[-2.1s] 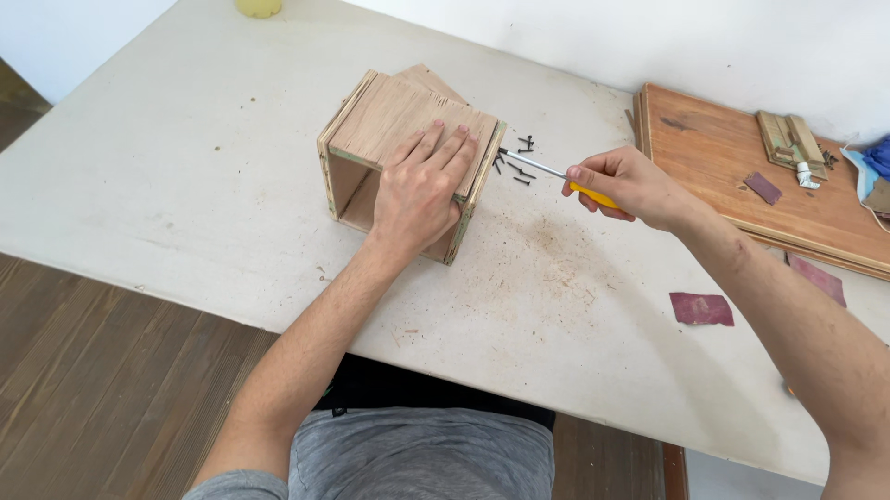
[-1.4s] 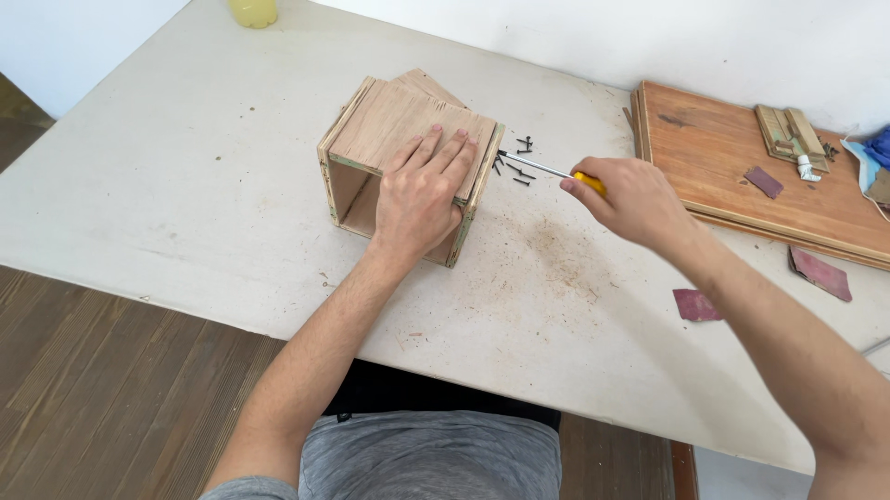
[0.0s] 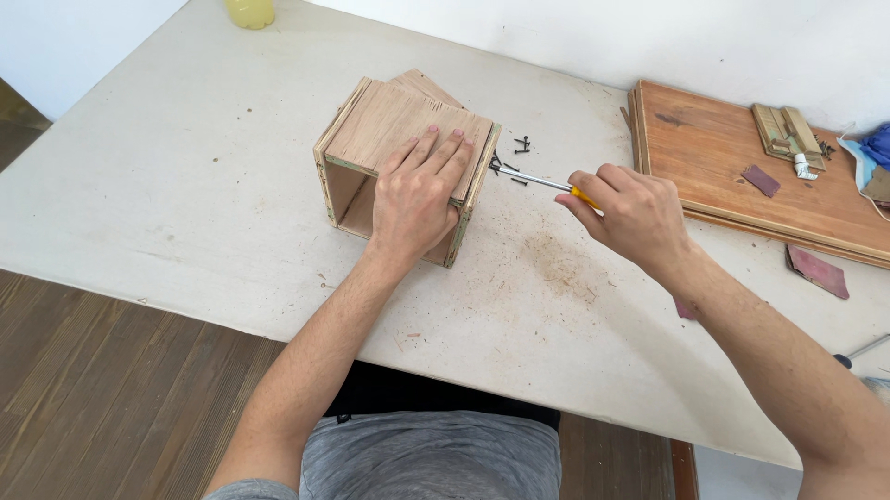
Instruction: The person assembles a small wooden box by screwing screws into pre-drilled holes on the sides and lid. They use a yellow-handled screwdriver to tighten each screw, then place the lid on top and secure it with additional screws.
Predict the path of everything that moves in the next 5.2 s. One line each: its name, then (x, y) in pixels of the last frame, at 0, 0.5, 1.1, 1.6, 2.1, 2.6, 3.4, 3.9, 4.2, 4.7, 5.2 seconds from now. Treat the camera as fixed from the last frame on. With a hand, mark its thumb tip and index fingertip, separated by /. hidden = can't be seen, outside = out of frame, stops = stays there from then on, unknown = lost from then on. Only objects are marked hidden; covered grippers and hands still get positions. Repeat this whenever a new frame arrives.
plywood box: (406, 178) (406, 178) (406, 178) (406, 178) (406, 178) (406, 178) (410, 176) (409, 177) (424, 174) (492, 178) (535, 203)
square plywood lid: (420, 85) (420, 85) (420, 85) (420, 85) (420, 85) (420, 85) (420, 85) (420, 85) (420, 85) (420, 85) (404, 123)
yellow-handled screwdriver: (573, 190) (574, 190) (572, 192) (568, 196) (557, 202) (585, 207) (595, 232) (589, 233) (582, 234) (581, 255) (581, 255)
left hand: (439, 182)/(472, 144) (439, 182)/(470, 143) (439, 184)/(472, 143) (438, 185)/(471, 143) (438, 189)/(469, 147) (437, 188)/(470, 145) (467, 222)/(442, 147) (475, 224)/(441, 145) (485, 236)/(472, 156) (567, 257)/(580, 198) (414, 154)/(385, 104)
right hand: (567, 193)/(576, 183) (564, 195)/(572, 183) (561, 209)/(562, 186) (564, 206)/(562, 197) (561, 201)/(556, 201) (590, 203)/(592, 194) (594, 234)/(600, 218) (592, 235)/(596, 219) (579, 234)/(584, 216) (536, 252)/(555, 238) (579, 267)/(591, 278)

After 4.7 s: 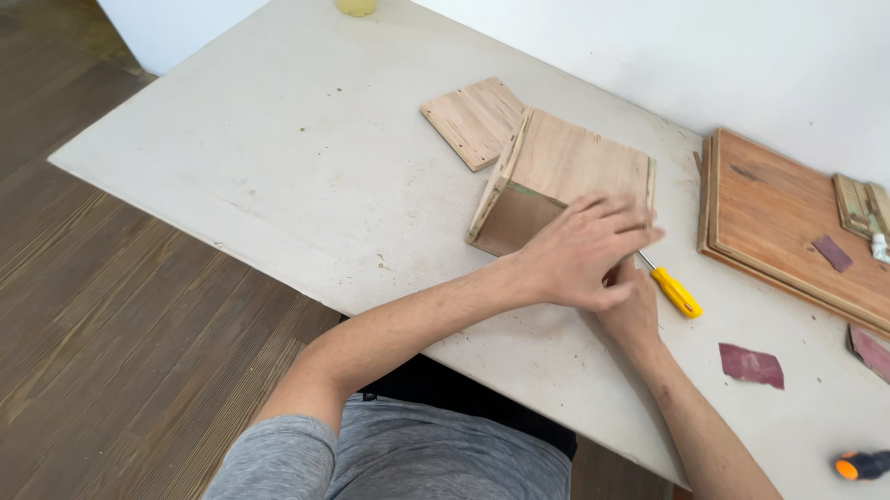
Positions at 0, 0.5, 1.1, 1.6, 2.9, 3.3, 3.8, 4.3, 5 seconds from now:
plywood box: (563, 197) (595, 230) (598, 230) (569, 216) (577, 220) (575, 221) (571, 230) (571, 228) (550, 226)
square plywood lid: (474, 121) (484, 129) (459, 153) (423, 186) (423, 186) (423, 186) (423, 186) (425, 192) (405, 123)
left hand: (629, 288)/(655, 233) (487, 160)/(470, 107) (493, 204)/(457, 137) (518, 173)/(502, 145) (511, 162)/(513, 156) (511, 166)/(527, 156) (485, 166)/(462, 136) (464, 216)/(411, 137) (379, 49)/(358, 84)
right hand: (587, 278)/(609, 269) (627, 302)/(637, 316) (630, 298)/(632, 312) (594, 282)/(606, 295) (591, 300)/(622, 285) (590, 299)/(624, 288) (619, 293)/(637, 260) (622, 294)/(641, 253) (595, 290)/(605, 266)

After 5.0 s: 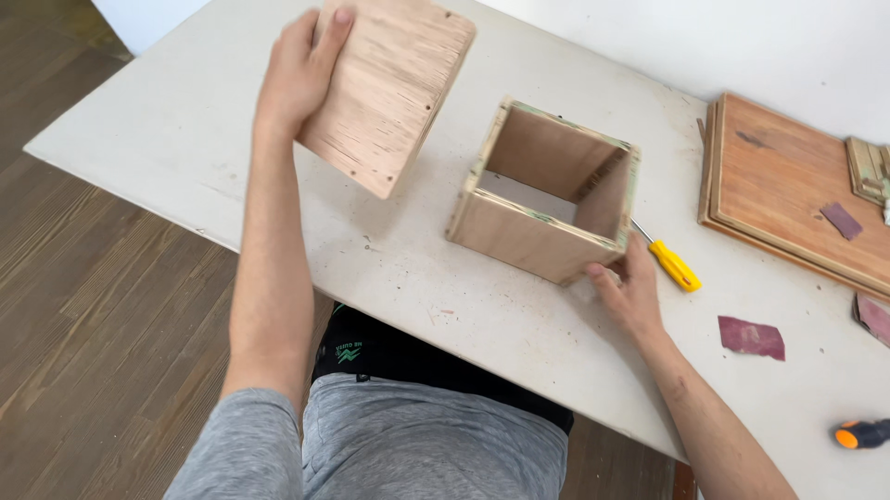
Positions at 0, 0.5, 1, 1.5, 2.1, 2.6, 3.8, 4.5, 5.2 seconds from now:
plywood box: (547, 194) (485, 193) (484, 191) (487, 190) (484, 191) (479, 185) (481, 191) (507, 203) (507, 203)
square plywood lid: (382, 86) (486, 126) (501, 130) (510, 130) (512, 135) (505, 129) (501, 127) (525, 136) (524, 141)
small black screw: hidden hidden hidden hidden hidden hidden (610, 149) (569, 160) (552, 176)
left hand: (352, 5)/(334, 47) (542, 70)/(508, 70) (516, 123)/(474, 66) (522, 125)/(491, 68) (549, 138)/(525, 73) (533, 137)/(510, 75) (455, 108)/(474, 58) (472, 98)/(480, 66) (469, 109)/(481, 79)
right hand: (593, 260)/(605, 235) (545, 239)/(555, 197) (535, 248)/(551, 209) (535, 252)/(545, 221) (541, 253)/(542, 220) (521, 253)/(536, 210) (613, 157)/(614, 148) (575, 163)/(573, 161) (562, 176)/(553, 175)

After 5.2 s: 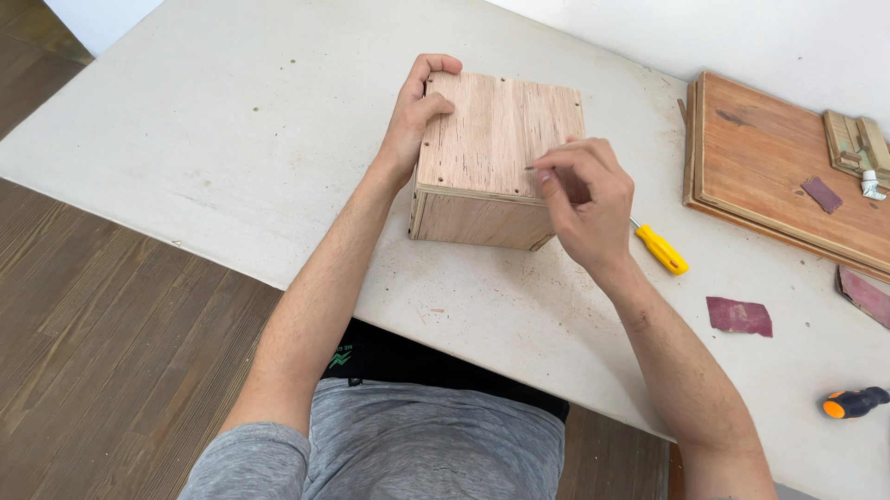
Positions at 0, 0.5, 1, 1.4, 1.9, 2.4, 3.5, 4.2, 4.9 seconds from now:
yellow-handled screwdriver: (642, 231) (642, 231) (642, 231) (642, 231) (642, 231) (642, 231) (642, 231) (642, 231) (768, 115)
small black screw: (533, 168) (516, 191) stops
left hand: (445, 104)/(455, 73) (442, 110)/(453, 77) (440, 104)/(451, 70) (438, 91)/(453, 55) (439, 82)/(446, 42) (435, 65)/(433, 42) (444, 99)/(453, 53) (445, 104)/(457, 67) (446, 105)/(455, 66)
right hand: (543, 167)/(534, 167) (529, 184)/(513, 190) (518, 202)/(522, 190) (523, 203)/(522, 178) (562, 190)/(523, 180) (569, 181)/(522, 176) (555, 197)/(524, 180) (622, 189)/(616, 159) (746, 126)/(775, 110)

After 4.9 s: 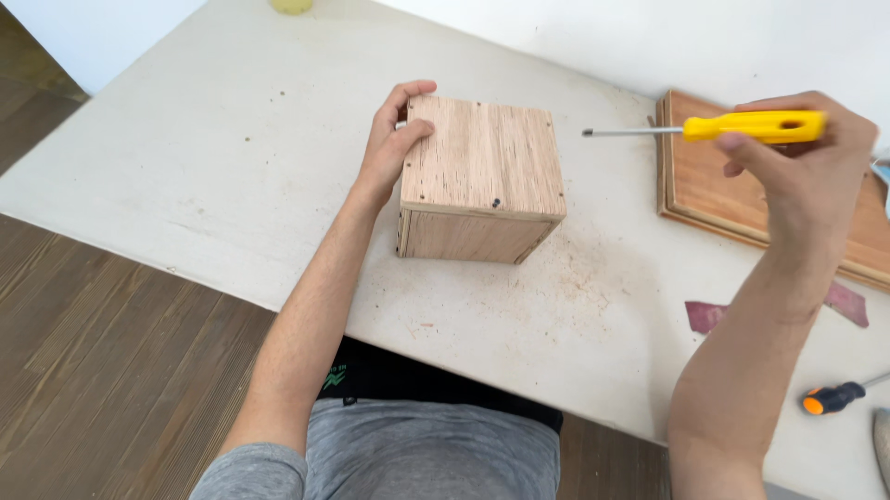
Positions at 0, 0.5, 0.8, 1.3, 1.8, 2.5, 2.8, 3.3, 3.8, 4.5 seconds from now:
yellow-handled screwdriver: (702, 129) (608, 90) (574, 107) (550, 129) (526, 149) (531, 155) (519, 147) (523, 144) (530, 136) (516, 146)
left hand: (428, 129)/(435, 93) (423, 126)/(434, 93) (424, 128)/(434, 95) (423, 128)/(432, 96) (421, 128)/(430, 96) (425, 134)/(426, 97) (495, 216)/(489, 199) (486, 194)/(485, 198) (499, 160)/(491, 107) (498, 164)/(488, 106)
right hand: (700, 139)/(725, 125) (641, 29)/outside (610, 42)/(578, 15) (559, 81)/(568, 27) (530, 112)/(553, 62) (561, 109)/(571, 79) (555, 100)/(570, 71) (521, 100)/(551, 55) (553, 94)/(554, 55) (558, 96)/(562, 66)

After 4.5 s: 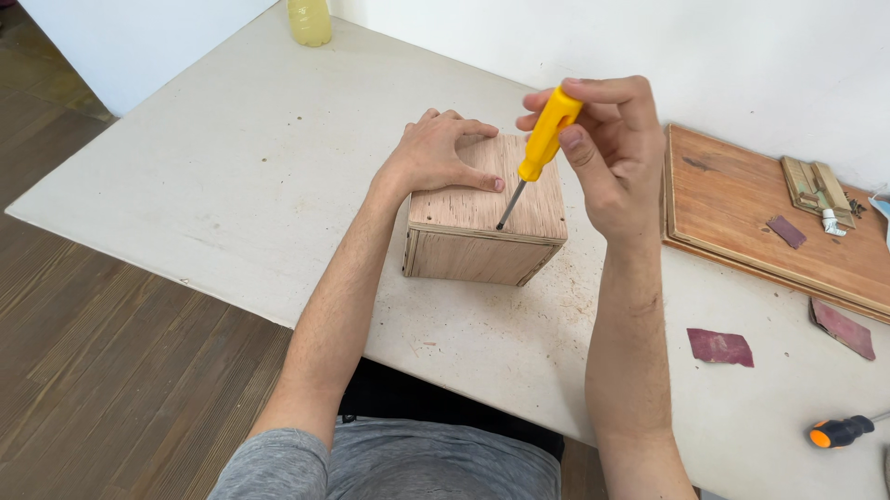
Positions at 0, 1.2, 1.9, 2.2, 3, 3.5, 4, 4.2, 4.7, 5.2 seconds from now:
plywood box: (481, 236) (481, 236) (481, 236) (481, 236) (481, 236) (481, 236) (481, 236) (481, 236) (481, 226) (464, 219)
square plywood lid: (487, 183) (487, 183) (487, 183) (487, 183) (487, 183) (487, 183) (487, 183) (487, 183) (491, 186) (476, 161)
yellow-handled screwdriver: (533, 165) (545, 177) (535, 175) (537, 175) (536, 175) (529, 175) (544, 173) (666, 149) (587, 159) (559, 189)
left hand: (506, 188)/(497, 134) (505, 187)/(497, 137) (504, 187)/(497, 137) (504, 187)/(497, 137) (504, 187)/(497, 137) (503, 188)/(496, 136) (506, 187)/(498, 134) (507, 190)/(496, 140) (489, 202)/(486, 163) (438, 133)/(449, 98)
right hand: (566, 125)/(570, 98) (555, 136)/(593, 105) (556, 139)/(582, 116) (562, 142)/(587, 120) (560, 144)/(591, 121) (530, 149)/(570, 121) (553, 124)/(585, 95) (675, 72)/(708, 43) (554, 167)/(557, 170) (528, 232)/(544, 213)

